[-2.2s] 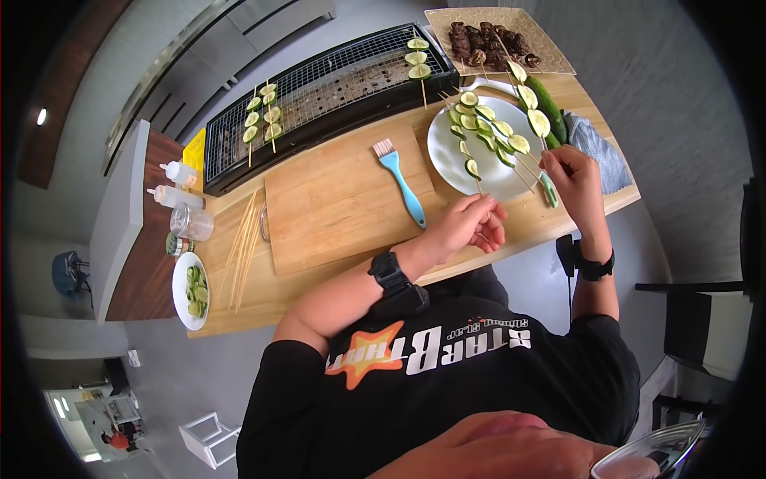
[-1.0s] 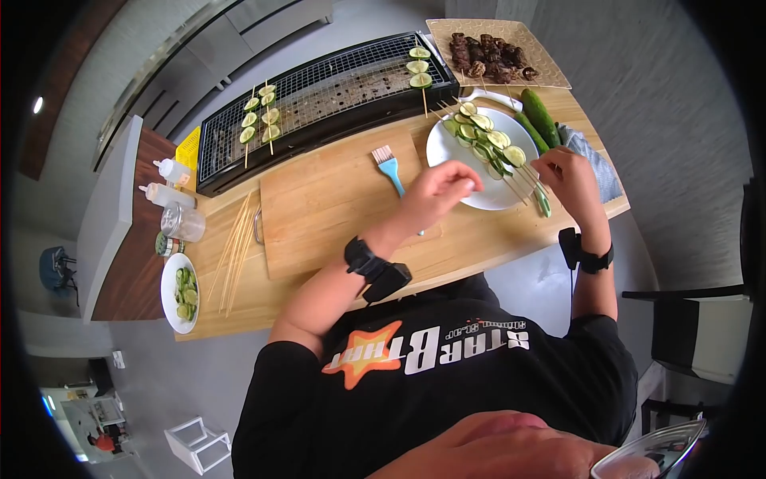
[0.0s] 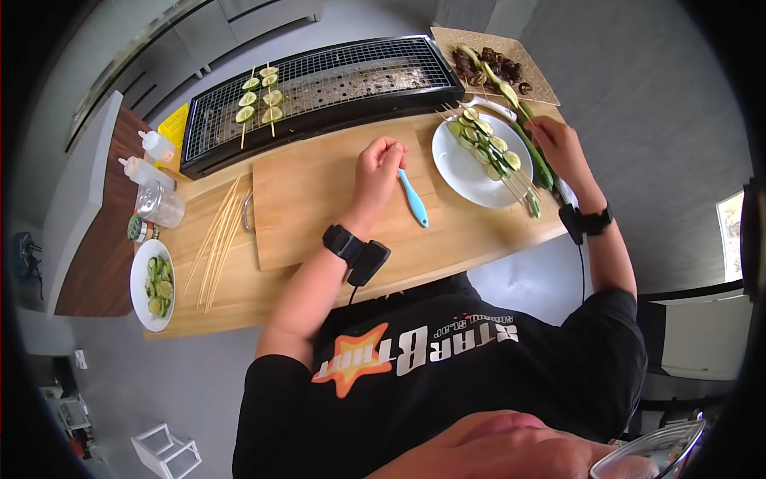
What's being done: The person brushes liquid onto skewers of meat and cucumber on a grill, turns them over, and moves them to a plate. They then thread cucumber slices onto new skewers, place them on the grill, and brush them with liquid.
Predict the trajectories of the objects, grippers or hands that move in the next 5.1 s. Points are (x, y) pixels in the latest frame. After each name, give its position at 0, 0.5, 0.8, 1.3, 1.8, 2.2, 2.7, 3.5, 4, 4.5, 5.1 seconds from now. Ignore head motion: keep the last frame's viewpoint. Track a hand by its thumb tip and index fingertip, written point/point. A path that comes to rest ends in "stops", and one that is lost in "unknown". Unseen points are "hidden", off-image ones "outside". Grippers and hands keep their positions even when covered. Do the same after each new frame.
cucumber slice skewer: (491, 75) (499, 143) (499, 144) (499, 144) (499, 144) (499, 144) (499, 144) (499, 144) (499, 144) hidden hidden
pair of cucumber slice skewers: (260, 97) (260, 97) (260, 97) (263, 98) (259, 99) (267, 89) (441, 132) (466, 161) (475, 162) stops
left hand: (399, 146)/(406, 153) (377, 136)/(387, 142) (272, 128)/(267, 128) (276, 119)/(255, 151) (258, 130)/(246, 131) (271, 113)/(276, 117) (452, 188)/(453, 192) (496, 211)/(493, 222) (485, 214)/(482, 221) (368, 163)/(371, 174) (372, 171)/(376, 178)
right hand: (532, 127)/(529, 130) (547, 176)/(541, 171) (548, 183)/(546, 174) (486, 230)/(483, 229) (463, 238)/(459, 239) (464, 239)/(459, 237) (469, 232)/(464, 232) (507, 216)/(502, 220) (528, 207)/(531, 214) (526, 117)/(525, 118) (487, 98)/(487, 107)

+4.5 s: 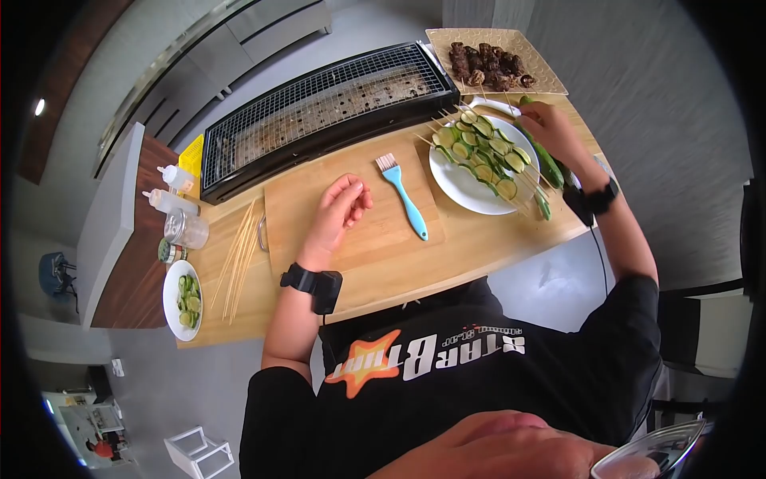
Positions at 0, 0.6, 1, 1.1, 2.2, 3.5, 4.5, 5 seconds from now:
dark meat skewer: (475, 65) (475, 65) (471, 62) (472, 61) (322, 180) (306, 147) (299, 153) (303, 172)
dark meat skewer: (491, 66) (491, 66) (487, 61) (489, 58) (345, 170) (341, 149) (349, 145) (346, 153)
left hand: (358, 183)/(363, 193) (363, 190)/(369, 197) (363, 190)/(368, 197) (362, 190)/(369, 197) (255, 177)/(271, 159) (313, 175)/(325, 162) (314, 183)/(322, 153) (276, 174)/(291, 154)
right hand: (521, 114)/(523, 115) (485, 98)/(486, 108) (483, 85)/(487, 91) (483, 82)/(488, 88) (387, 233)/(389, 240) (355, 222)/(353, 227) (362, 214)/(358, 220) (361, 219)/(358, 225)

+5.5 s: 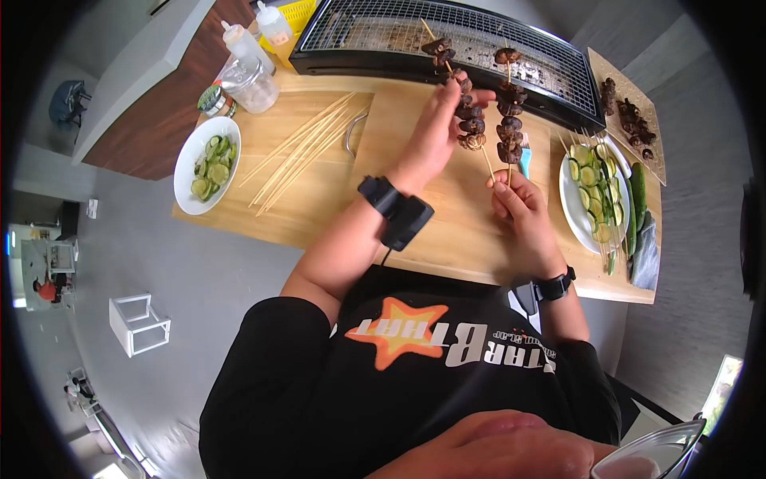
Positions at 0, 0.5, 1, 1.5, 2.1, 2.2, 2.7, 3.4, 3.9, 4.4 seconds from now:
dark meat skewer: (462, 96) (470, 31) (462, 32) (467, 38) (435, 22) (436, 20) (418, 25) stops
dark meat skewer: (510, 110) (500, 40) (495, 35) (489, 34) (506, 43) (502, 48) (472, 45) (436, 61) (470, 54) (459, 31)
left hand: (450, 83)/(471, 81) (465, 60)/(465, 65) (438, 51)/(440, 54) (467, 69)/(474, 81) (438, 56)/(445, 62) (434, 53)/(440, 60) (403, 22)/(404, 17) (414, 25)/(432, 35) (461, 56)/(442, 34) (447, 62)/(440, 53)
right hand: (498, 185)/(487, 186) (483, 90)/(476, 95) (480, 69)/(473, 77) (492, 85)/(483, 85) (493, 113)/(485, 109) (491, 117)/(482, 113) (475, 127)/(466, 125) (462, 140)/(453, 141) (473, 127)/(465, 127) (458, 76)/(453, 81)

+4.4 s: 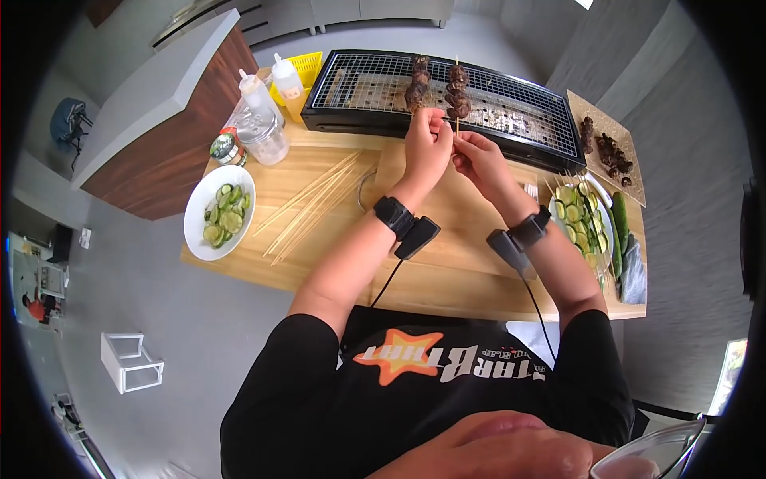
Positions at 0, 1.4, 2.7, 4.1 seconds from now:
dark meat skewer: (586, 134) (587, 117) (482, 97) (481, 98)
dark meat skewer: (604, 152) hidden (607, 143) (511, 105)
left hand: (448, 124)/(441, 115) (455, 134)/(455, 128) (469, 141)/(471, 139) (476, 153)/(474, 138)
right hand: (457, 136)/(452, 141) (595, 140)/(591, 148) (602, 153)/(605, 153) (511, 140)/(506, 142)

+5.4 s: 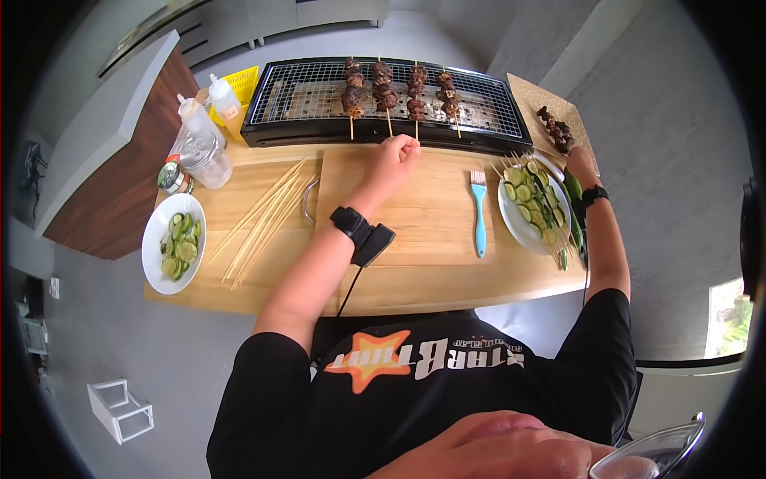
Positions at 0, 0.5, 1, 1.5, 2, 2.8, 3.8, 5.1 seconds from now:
dark meat skewer: (554, 129) (554, 131) (542, 101) (478, 97) stops
dark meat skewer: (565, 133) (565, 133) (565, 133) (565, 133) (555, 120) (544, 107) (500, 108) (500, 108)
blue basting brush: (480, 213) (480, 213) (480, 213) (480, 213) (480, 213) (480, 213) (480, 213) (444, 94)
left hand: (419, 150)/(415, 146) (419, 151)/(415, 150) (419, 153)/(416, 152) (418, 153)/(414, 152) (419, 155)/(416, 153) (420, 156)/(416, 154) (420, 140)/(408, 159) (405, 134)/(407, 157)
right hand: (570, 156)/(571, 155) (565, 154)/(567, 158) (546, 137)/(540, 138) (489, 127)/(484, 131) (539, 128)/(544, 127) (557, 141)/(557, 141) (485, 227)/(502, 231) (459, 97)/(461, 88)

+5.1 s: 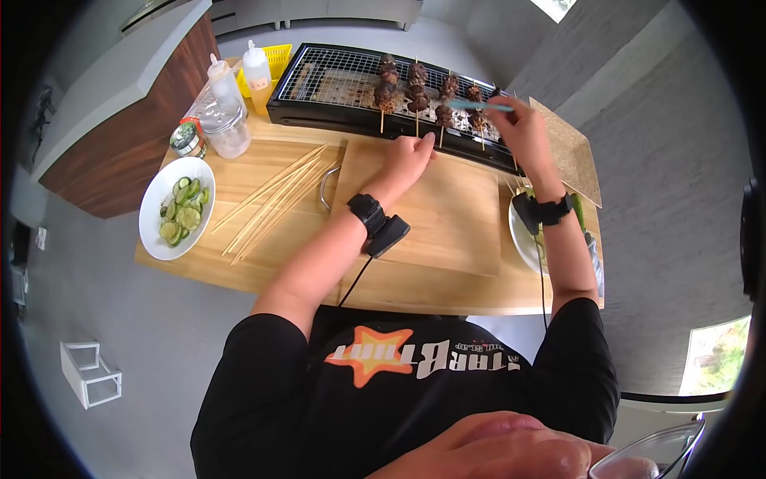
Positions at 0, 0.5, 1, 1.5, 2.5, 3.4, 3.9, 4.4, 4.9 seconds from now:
blue basting brush: (476, 105) (451, 64) (447, 78) (414, 95) (531, 100) (542, 121) (558, 160) (526, 138) (474, 118)
left hand: (433, 137)/(430, 160) (430, 132)/(429, 159) (426, 132)/(427, 158) (426, 133)/(430, 157) (435, 139)/(433, 158) (438, 142)/(435, 158) (437, 137)/(434, 158) (396, 121)/(381, 110) (398, 126)/(387, 134)
right hand: (493, 111)/(495, 103) (466, 69)/(466, 62) (453, 78)/(455, 75) (421, 98)/(422, 86) (534, 102)/(535, 99) (551, 123)/(552, 118) (565, 165)/(566, 162) (556, 146)/(551, 142) (504, 121)/(500, 118)

